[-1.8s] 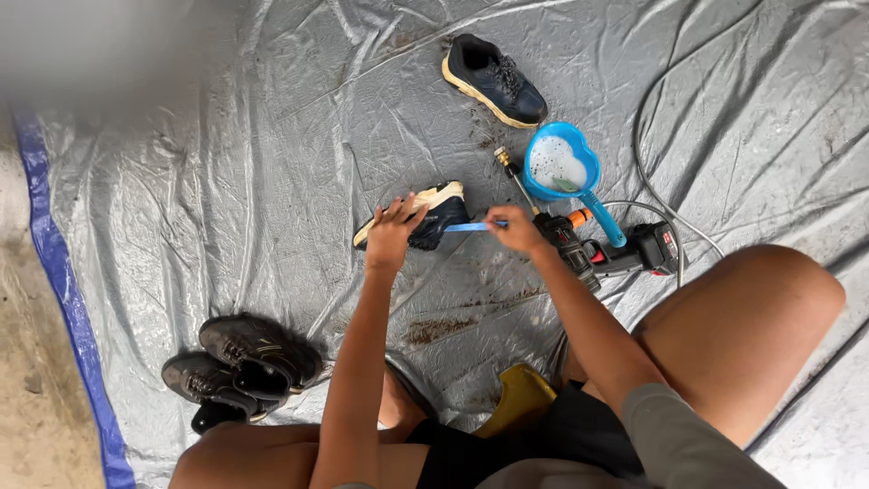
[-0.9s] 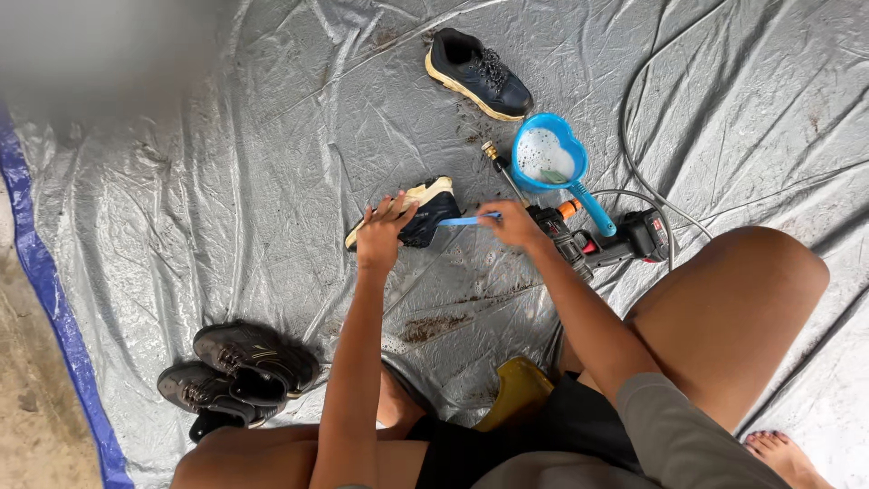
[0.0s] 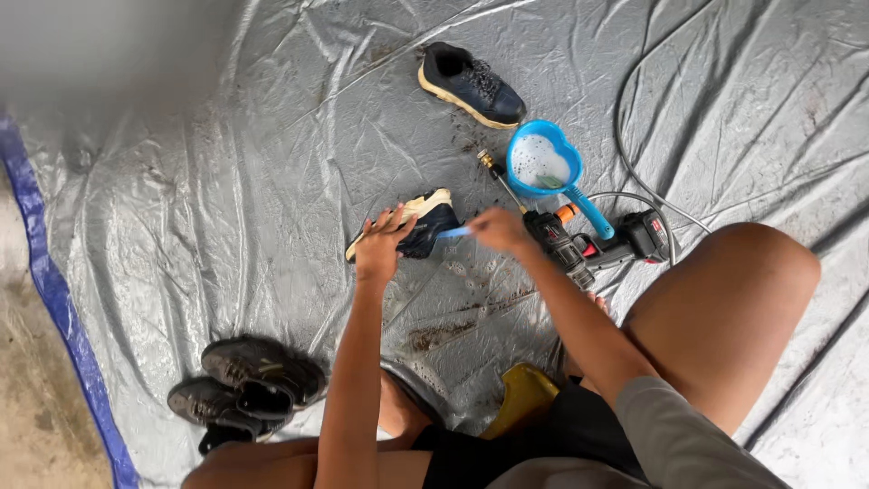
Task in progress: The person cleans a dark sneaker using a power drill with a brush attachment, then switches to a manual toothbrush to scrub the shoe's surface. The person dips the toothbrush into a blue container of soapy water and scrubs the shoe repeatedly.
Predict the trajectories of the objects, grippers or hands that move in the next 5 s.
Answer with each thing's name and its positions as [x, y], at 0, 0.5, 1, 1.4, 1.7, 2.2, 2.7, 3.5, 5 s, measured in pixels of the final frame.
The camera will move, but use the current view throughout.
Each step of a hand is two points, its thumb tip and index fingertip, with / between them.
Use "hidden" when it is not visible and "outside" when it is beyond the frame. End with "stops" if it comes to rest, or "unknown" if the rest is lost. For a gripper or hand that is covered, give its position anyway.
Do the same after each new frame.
blue toothbrush: [458, 232] [436, 245] [457, 231] [451, 229] [460, 226] [456, 234] [457, 236] [454, 221] [447, 238]
left hand: [398, 256]/[417, 216] [401, 246]/[418, 215] [405, 248]/[419, 218] [415, 243]/[426, 213] [415, 245]/[428, 216] [411, 244]/[426, 218] [410, 236]/[422, 210] [412, 248]/[410, 218] [409, 240]/[410, 210]
right hand: [470, 231]/[469, 227] [435, 249]/[433, 248] [473, 224]/[472, 221] [448, 229]/[448, 226] [466, 220]/[466, 215] [454, 235]/[453, 231] [460, 233]/[464, 239] [463, 227]/[469, 242] [449, 247]/[454, 264]

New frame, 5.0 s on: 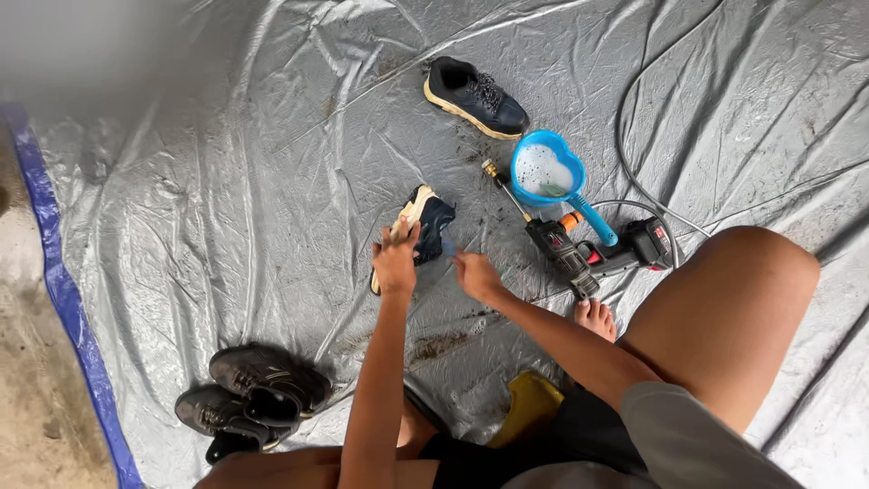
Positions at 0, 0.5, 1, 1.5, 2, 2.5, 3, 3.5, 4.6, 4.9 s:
navy sneaker with cream sole: [422, 228] [425, 230] [427, 231] [429, 235] [427, 233] [425, 228] [408, 251] [409, 206] [412, 225] [408, 224]
blue toothbrush: [452, 251] [453, 249] [460, 256] [453, 266] [458, 246] [465, 235] [458, 252] [449, 237] [544, 175] [537, 172]
left hand: [415, 253]/[417, 224] [422, 254]/[422, 226] [424, 253]/[422, 226] [425, 255]/[424, 229] [423, 250]/[422, 225] [442, 248]/[424, 221] [453, 241]/[414, 190] [418, 247]/[368, 220] [422, 273]/[417, 243] [415, 268]/[410, 239]
right hand: [454, 260]/[459, 277] [452, 265]/[456, 274] [473, 276]/[467, 268] [467, 288]/[454, 271] [473, 268]/[466, 263] [477, 245]/[471, 234] [458, 262]/[463, 265] [456, 242]/[447, 234] [551, 200]/[558, 192] [546, 196]/[543, 192]

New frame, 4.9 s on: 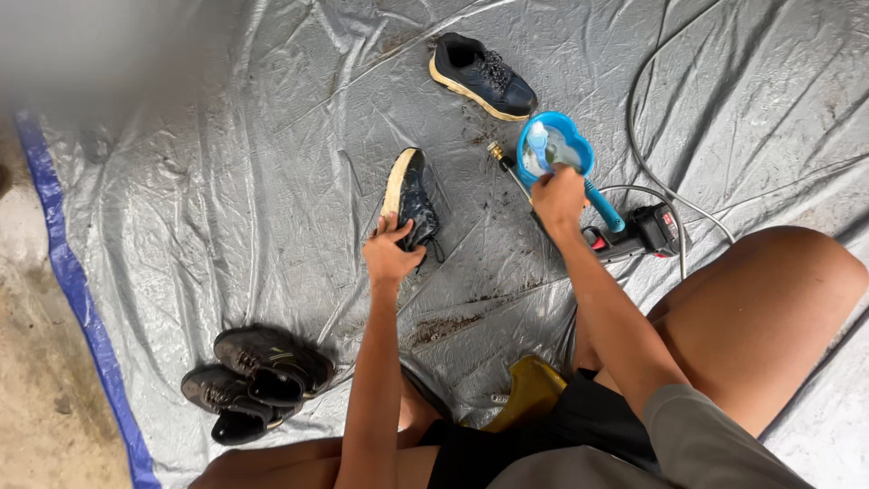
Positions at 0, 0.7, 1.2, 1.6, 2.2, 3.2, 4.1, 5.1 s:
navy sneaker with cream sole: [409, 202] [415, 207] [420, 213] stops
blue toothbrush: [542, 149] [440, 247] [437, 271] [444, 243] [441, 261] [465, 258] [449, 263] [438, 260]
left hand: [416, 247]/[411, 218] [422, 251]/[419, 221] [410, 272]/[420, 226] [412, 272]/[419, 228] [409, 272]/[417, 229] [412, 275]/[422, 231] [410, 275]/[405, 215] [417, 275]/[408, 216]
right hand: [550, 175]/[547, 171] [446, 264]/[445, 252] [444, 283]/[438, 273] [454, 252]/[453, 250] [454, 262]/[452, 260] [483, 257]/[484, 253] [466, 272]/[459, 266] [448, 271]/[453, 281]

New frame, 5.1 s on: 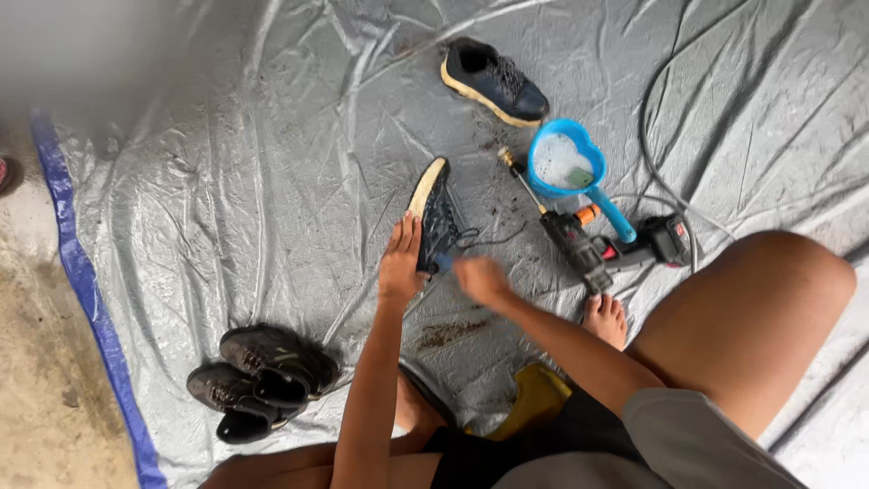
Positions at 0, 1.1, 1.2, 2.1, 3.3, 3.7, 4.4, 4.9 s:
navy sneaker with cream sole: [434, 213] [432, 219] [432, 217] [437, 212] [432, 216] [426, 231] stops
blue toothbrush: [447, 264] [446, 272] [459, 266] [461, 250] [541, 167] [548, 196] stops
pale green scrub brush: [578, 177] [578, 177] [578, 177] [578, 177] [578, 177] [576, 175] [571, 172] [526, 141]
left hand: [426, 278]/[419, 219] [420, 278]/[417, 218] [423, 278]/[419, 218] [430, 270]/[424, 217] [426, 252]/[416, 222] [407, 256]/[381, 219] [387, 218]/[387, 226] [403, 226]/[376, 253]
right hand: [457, 275]/[462, 285] [458, 272]/[453, 277] [479, 262]/[478, 264] [467, 274]/[462, 260] [544, 193]/[544, 194] [561, 162]/[558, 171] [590, 168]/[593, 172] [544, 165]/[539, 159]

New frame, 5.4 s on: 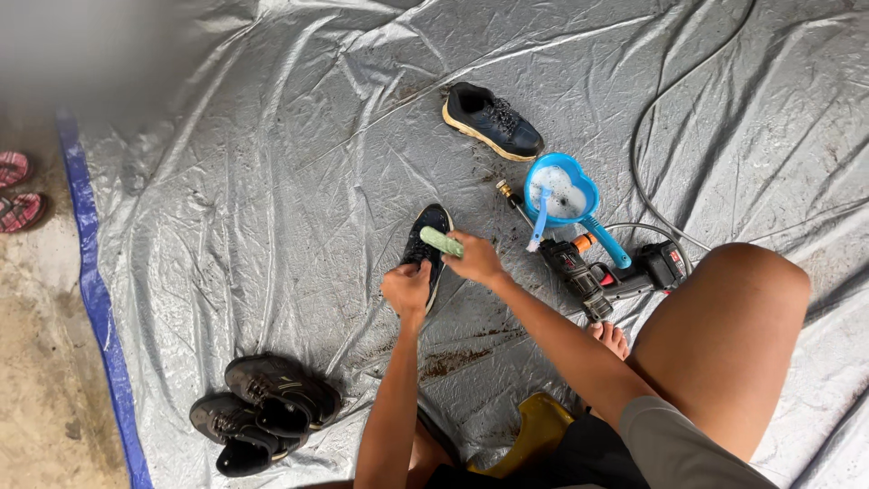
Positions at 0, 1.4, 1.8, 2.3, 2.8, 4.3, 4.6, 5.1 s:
navy sneaker with cream sole: [426, 250] [443, 292] [443, 291] [448, 282] stops
pale green scrub brush: [443, 242] [455, 251] [446, 264] [449, 251] [446, 254] [468, 250] [440, 241] [453, 269]
left hand: [426, 261]/[423, 270] [438, 306]/[447, 298] [434, 299]/[444, 290] [441, 297]/[452, 282] [448, 294]/[455, 284] stops
right hand: [443, 258]/[445, 236] [466, 280]/[447, 245] [459, 277]/[449, 273] [462, 266]/[444, 248] [464, 263]/[443, 252] [477, 264]/[468, 243] [447, 260]/[439, 236] [462, 293]/[452, 264]

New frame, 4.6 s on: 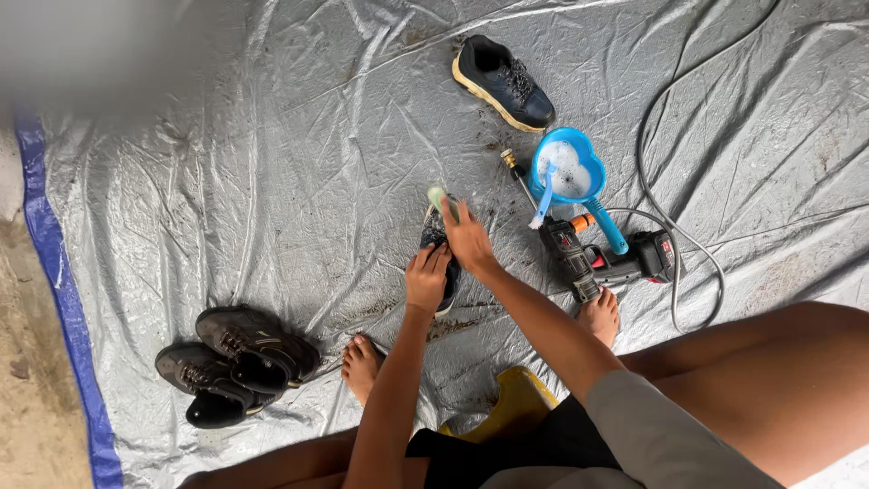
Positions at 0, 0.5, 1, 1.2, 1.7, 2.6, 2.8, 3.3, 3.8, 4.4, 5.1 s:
pale green scrub brush: [441, 202] [453, 233] [458, 217] [461, 222] [461, 238] [458, 228] [458, 199] [457, 226] [454, 234] [449, 189] [424, 225]
right hand: [446, 222]/[441, 196] [460, 258]/[452, 227] [463, 242]/[460, 212] [464, 244]/[464, 214] [463, 260]/[465, 233] [462, 250]/[462, 222] [458, 215]/[458, 188] [465, 245]/[465, 218] [462, 256]/[454, 231] [453, 203]/[443, 181] [433, 244]/[427, 235]

